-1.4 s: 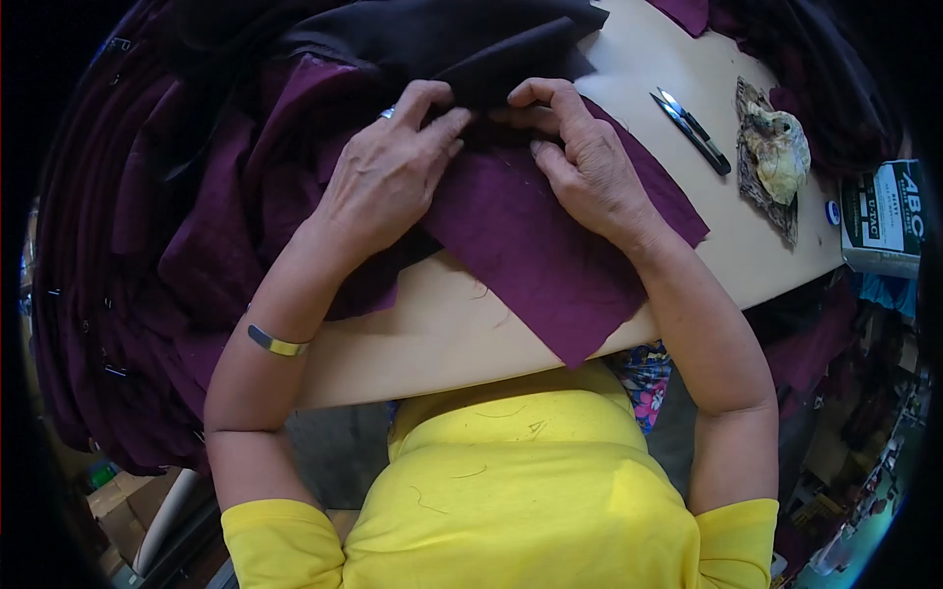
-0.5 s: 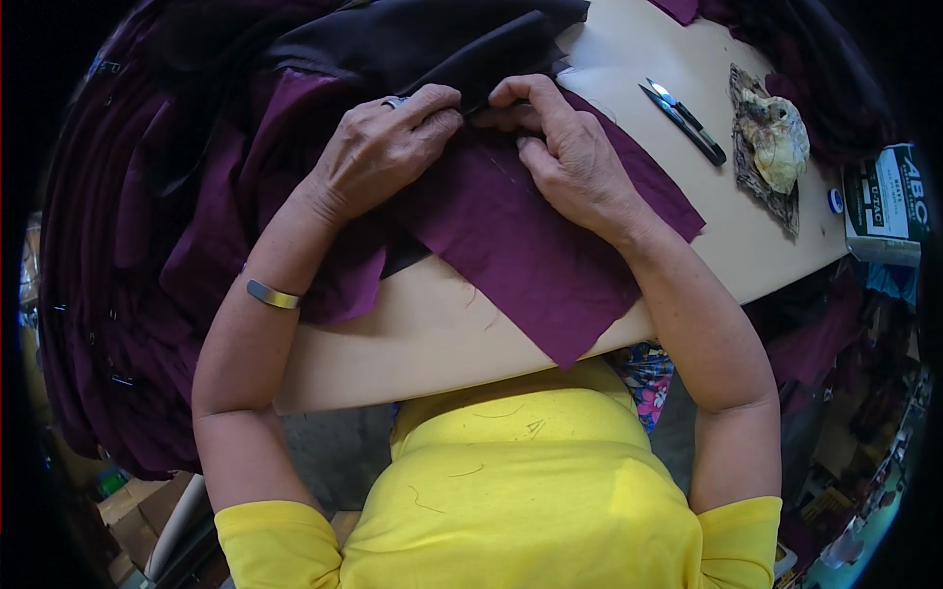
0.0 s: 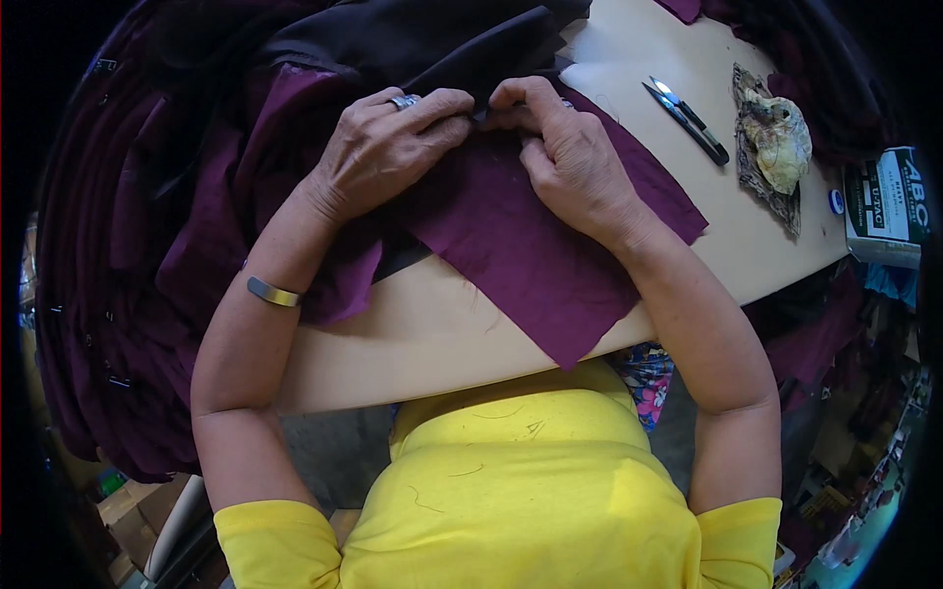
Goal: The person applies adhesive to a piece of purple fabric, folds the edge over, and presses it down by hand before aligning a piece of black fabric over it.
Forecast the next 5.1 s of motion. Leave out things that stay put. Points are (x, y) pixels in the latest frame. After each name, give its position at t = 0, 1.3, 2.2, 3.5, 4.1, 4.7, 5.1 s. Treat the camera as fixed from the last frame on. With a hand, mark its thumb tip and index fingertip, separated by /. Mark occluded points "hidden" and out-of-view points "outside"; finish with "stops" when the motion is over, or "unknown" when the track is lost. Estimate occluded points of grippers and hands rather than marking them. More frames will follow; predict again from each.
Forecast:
purple fabric piece: (528, 239) (524, 252) (508, 243) (505, 248) (500, 232) (547, 227) (553, 350)
black fabric piece: (442, 47) (446, 53) (437, 45) (440, 37) (440, 12) (457, 15) (431, 79)
left hand: (446, 133)/(455, 126) (446, 146)/(463, 135) (424, 120)/(437, 98) (420, 100)/(417, 68) (439, 96)/(421, 64) (442, 127)/(439, 108) (443, 341)/(424, 255)
right hand: (529, 134)/(502, 98) (511, 172)/(477, 154) (516, 161)/(470, 143) (477, 168)/(439, 138) (492, 193)/(463, 162) (609, 350)/(611, 314) (702, 347)/(722, 343)

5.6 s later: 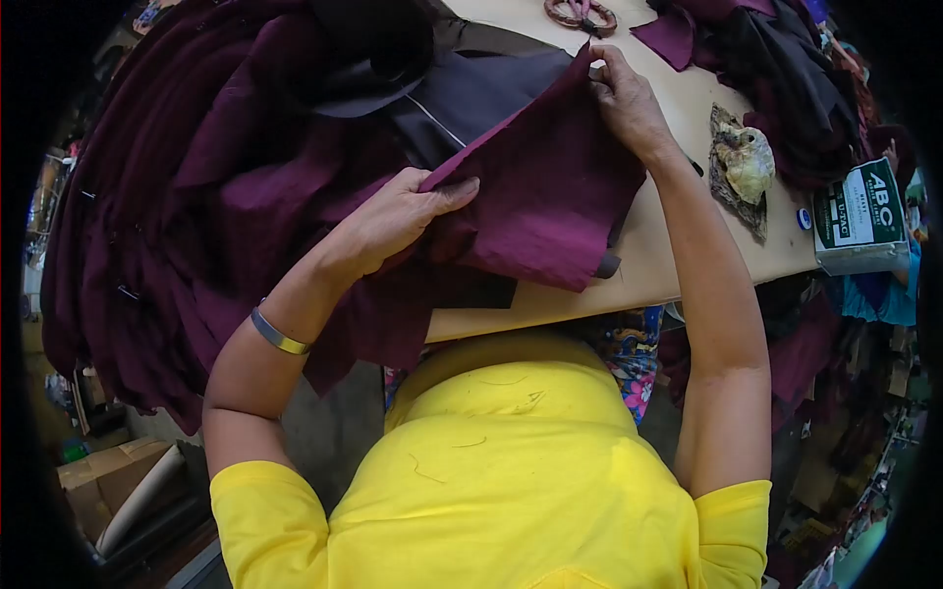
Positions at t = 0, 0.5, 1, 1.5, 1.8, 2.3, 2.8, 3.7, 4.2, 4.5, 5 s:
purple fabric piece: (538, 191) (533, 215) (481, 193) (488, 283) (491, 316) (278, 144) (582, 162) (676, 69) (578, 200) (583, 219) (562, 221)
black fabric piece: (457, 96) (457, 96) (457, 96) (457, 96) (452, 151) (400, 107) (403, 188) (377, 86) (319, 173) (330, 170) (328, 170)
left hand: (481, 182)/(470, 223) (488, 235)/(488, 228) (448, 251)/(446, 247) (444, 349)/(438, 337) (446, 367)/(447, 340) (184, 128)/(214, 102) (283, 106)/(315, 63) (268, 81)/(284, 60) (243, 208)/(240, 202) (498, 276)/(543, 222) (480, 226)/(486, 208)
right hand: (592, 81)/(590, 56) (572, 105)/(564, 74) (618, 141)/(642, 99) outside (282, 87)/(261, 46) outside (642, 237)/(635, 176) unknown

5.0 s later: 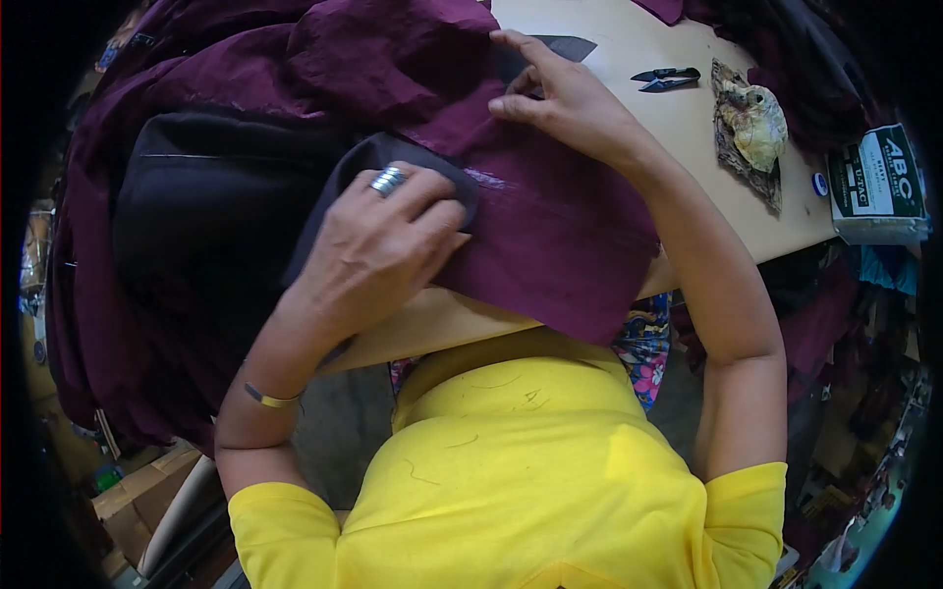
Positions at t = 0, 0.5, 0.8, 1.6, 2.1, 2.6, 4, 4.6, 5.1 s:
purple fabric piece: (545, 214) (542, 214) (549, 209) (567, 203) (564, 199) (581, 221) (584, 231) (585, 256) (531, 174)
black fabric piece: (273, 206) (287, 191) (298, 187) (309, 173) stops
left hand: (450, 233)/(454, 213) (469, 233)/(488, 215) (464, 226)/(498, 209) (528, 197)/(539, 165) (531, 197)/(537, 168) (575, 204)/(584, 181) (574, 206)/(579, 196) (595, 222)/(616, 219) (602, 232)/(643, 237)
right hand: (502, 109)/(491, 42) (447, 35)/outside (547, 136)/(541, 58) (596, 137)/(577, 74) (596, 136)/(584, 83) (602, 136)/(589, 82) (602, 140)/(583, 91) (597, 151)/(562, 104) (600, 163)/(560, 107)

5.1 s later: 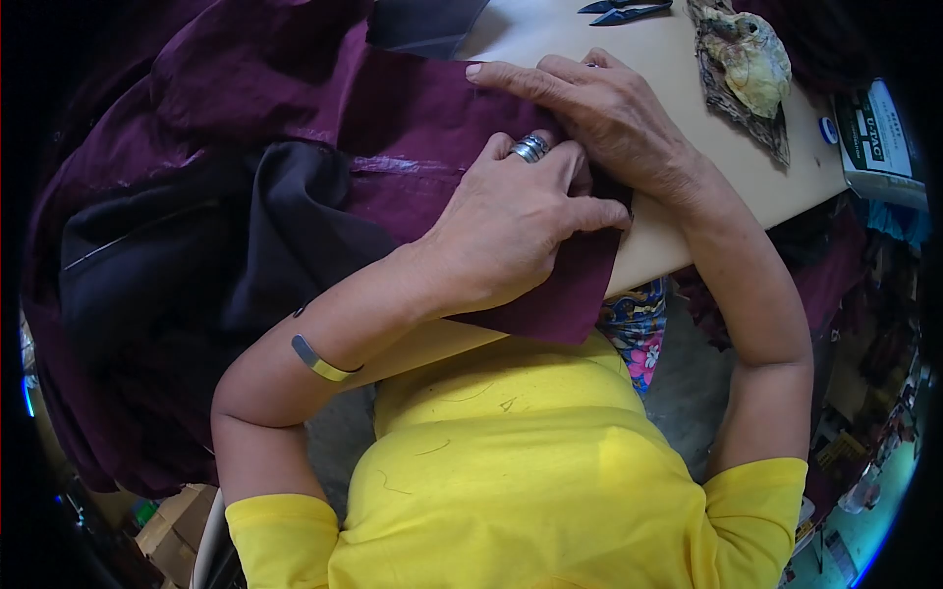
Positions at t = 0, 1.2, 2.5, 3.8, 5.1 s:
purple fabric piece: (449, 162) (480, 197) (475, 189) (472, 178) (463, 173)
left hand: (557, 219)/(613, 219) (404, 187)/(430, 170) (369, 181)/(387, 173) (348, 163)/(365, 146) (334, 121)/(338, 76)
right hand: (545, 128)/(470, 67) (552, 92)/(482, 61) (549, 87)/(492, 55) (553, 76)/(510, 43) (554, 84)/(512, 33)

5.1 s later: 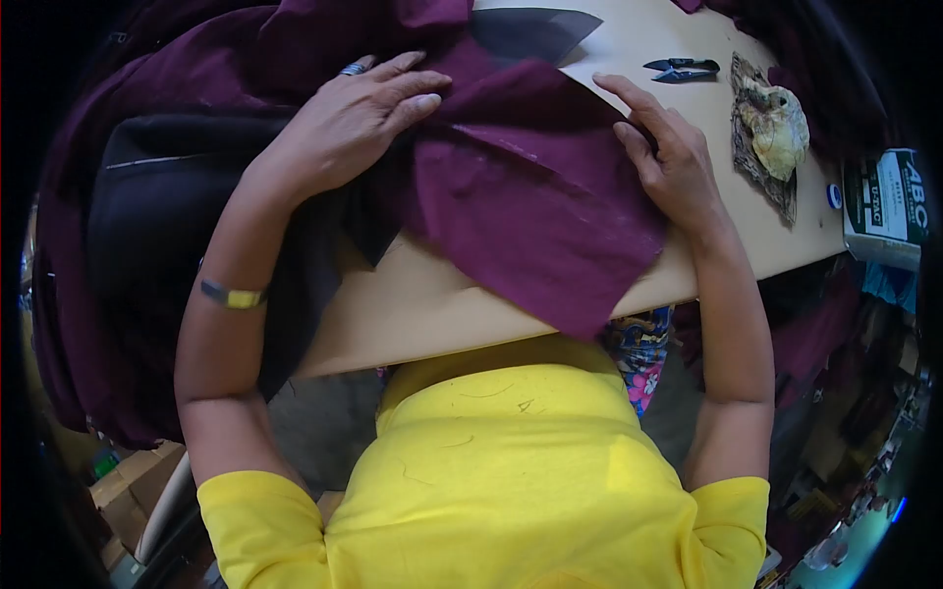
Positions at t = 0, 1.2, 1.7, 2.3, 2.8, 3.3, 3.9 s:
purple fabric piece: (530, 184) (558, 121) (556, 142) (557, 149) stops
left hand: (426, 109)/(431, 70) (552, 210)/(596, 198) (556, 230)/(604, 221) (552, 256)/(619, 269) (531, 216)/(588, 194) (545, 225)/(607, 211) (535, 225)/(599, 201)
right hand: (617, 125)/(599, 76) (626, 146)/(625, 74) (628, 142)/(622, 78) (629, 142)/(618, 84) (632, 143)/(620, 85) (636, 139)/(628, 82) (634, 145)/(619, 86)

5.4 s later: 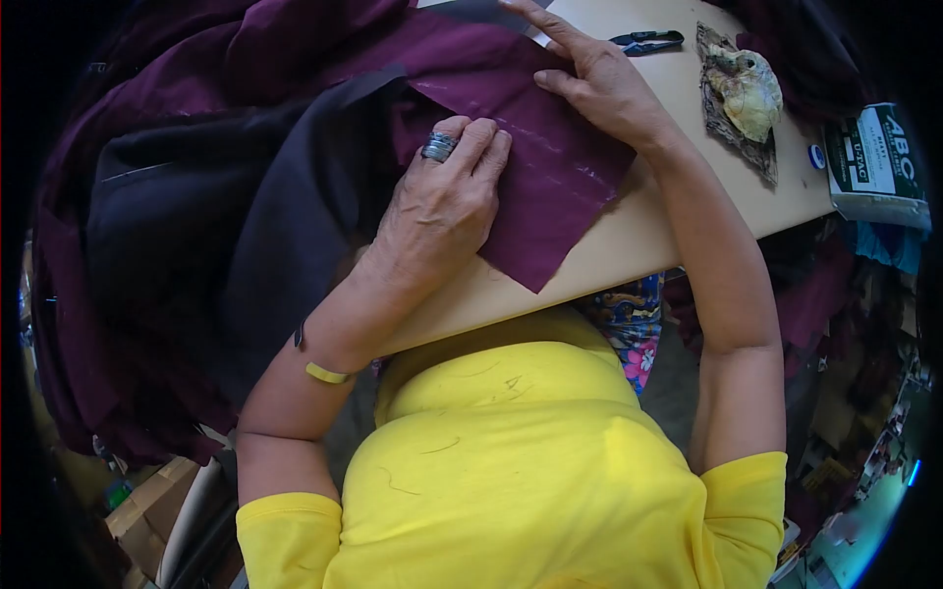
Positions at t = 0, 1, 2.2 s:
left hand: (480, 181)/(496, 136) (453, 177)/(509, 135) (432, 159)/(481, 119)
right hand: (543, 76)/outside (541, 167)/(516, 40) (518, 56)/outside

